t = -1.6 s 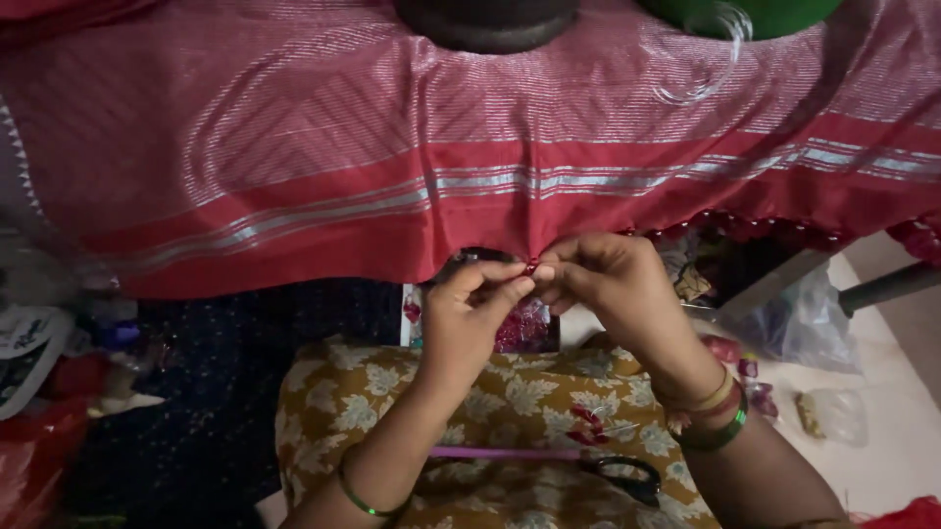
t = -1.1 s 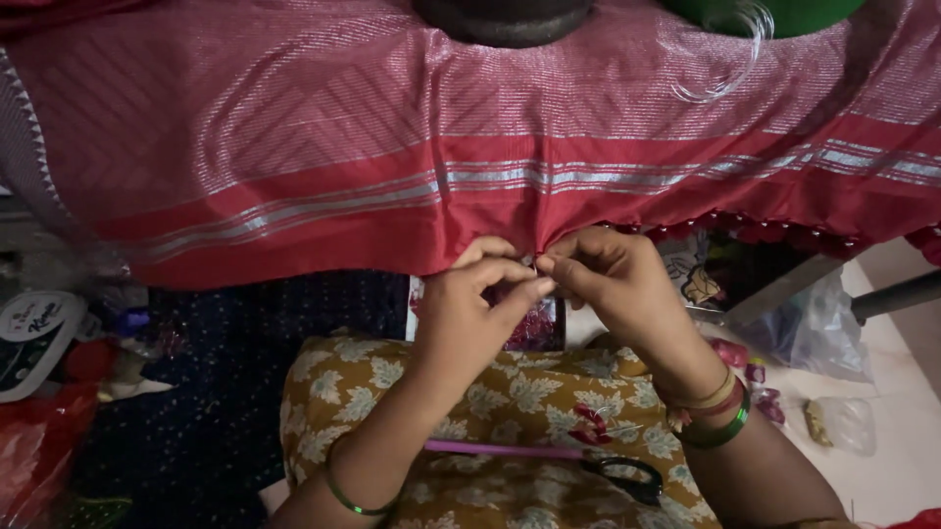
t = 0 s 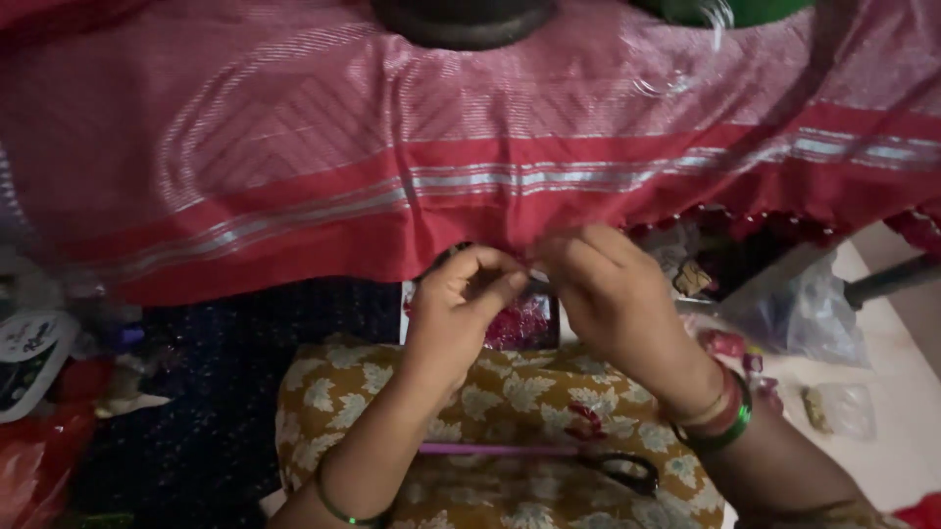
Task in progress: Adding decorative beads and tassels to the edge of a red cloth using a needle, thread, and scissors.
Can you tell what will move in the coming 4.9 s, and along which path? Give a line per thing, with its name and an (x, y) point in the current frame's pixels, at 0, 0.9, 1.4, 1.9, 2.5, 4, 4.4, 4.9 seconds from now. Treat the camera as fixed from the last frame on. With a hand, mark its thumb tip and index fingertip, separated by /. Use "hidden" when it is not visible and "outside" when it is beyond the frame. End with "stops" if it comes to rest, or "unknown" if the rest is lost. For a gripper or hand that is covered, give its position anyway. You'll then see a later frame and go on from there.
sewing needle: hidden hidden (560, 275) hidden hidden (556, 288) (576, 347) (594, 400)
red beaded tassel: (525, 267) (524, 268) (524, 268) (518, 283) (520, 267) (540, 277) (531, 294) (525, 278)
left hand: (523, 277)/(520, 271) (520, 305)/(522, 299) (510, 295)/(516, 274) (502, 265)/(497, 269) (525, 284)/(525, 275) (539, 293)/(534, 286) (504, 261)/(502, 264) (522, 306)/(521, 298)
right hand: (552, 279)/(538, 256) (555, 252)/(550, 246) (542, 288)/(545, 274) (567, 291)/(541, 264) (554, 302)/(541, 284) (560, 294)/(567, 273) (573, 288)/(578, 287) (543, 356)/(530, 343)

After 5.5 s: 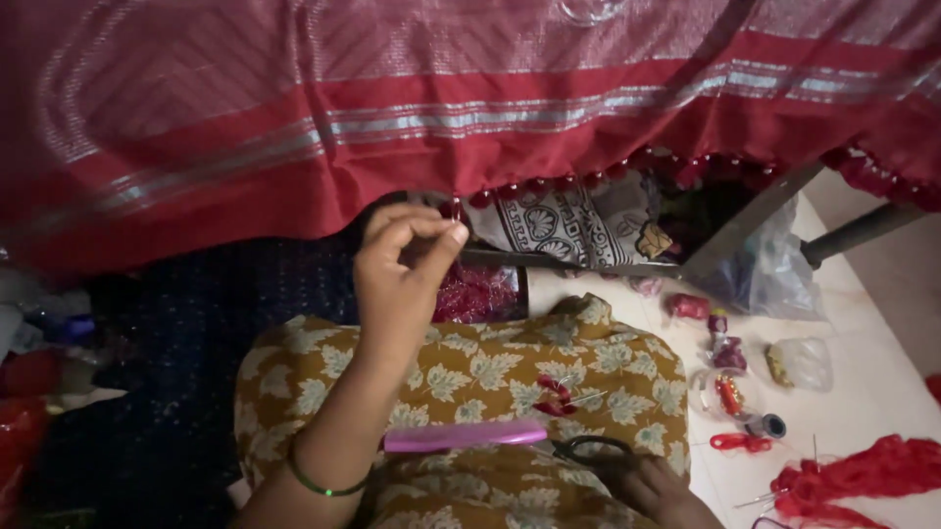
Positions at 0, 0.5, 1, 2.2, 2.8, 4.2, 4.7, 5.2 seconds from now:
black-handled scissors: (579, 450) (548, 448) hidden (622, 277) (595, 263) (465, 239) (597, 333) (535, 400)
sewing needle: (585, 397) (585, 397) (585, 397) (585, 397) hidden hidden hidden (501, 288)
red beaded tassel: (456, 213) (444, 198) (445, 203) (462, 194) (468, 199) (452, 197) (443, 183) (443, 183)
left hand: (457, 232)/(447, 231) (434, 204)/(432, 207) (448, 221)/(438, 220) (456, 200)/(454, 199) (459, 198)/(469, 194) (460, 217)/(461, 210) (433, 263)/(440, 262) (481, 272)/(496, 269)
right hand: (631, 505)/(614, 465) (591, 466)/(575, 445) unknown

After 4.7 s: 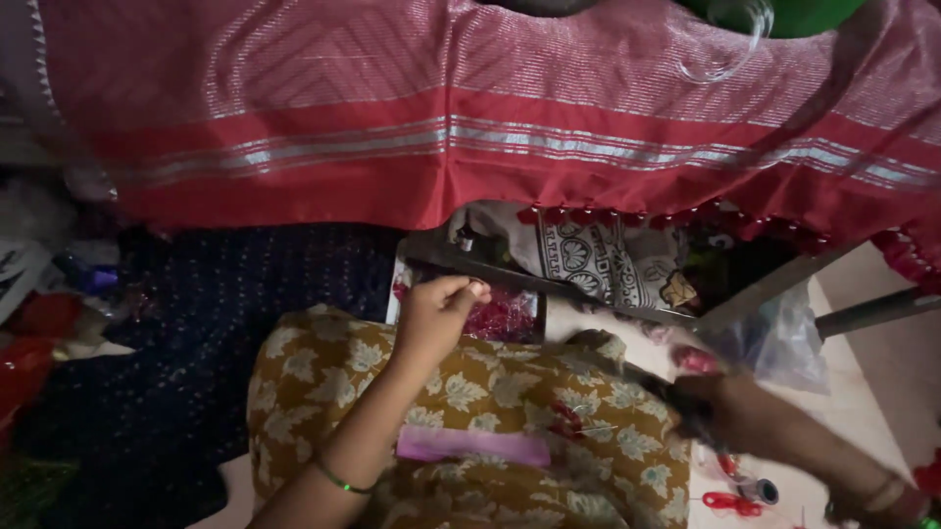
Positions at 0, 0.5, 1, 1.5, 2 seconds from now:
black-handled scissors: (654, 385) (608, 437) stops
sewing needle: hidden (539, 321) (521, 328) (545, 324) (582, 345)
left hand: (480, 286)/(486, 286) (530, 304)/(543, 304) (501, 302)/(514, 308) (513, 323)/(509, 305) (499, 218)/(510, 213)
right hand: (668, 434)/(671, 408) (572, 378)/(562, 353) (528, 345)/(516, 353) (554, 348)/(539, 354) (584, 366)/(573, 371)

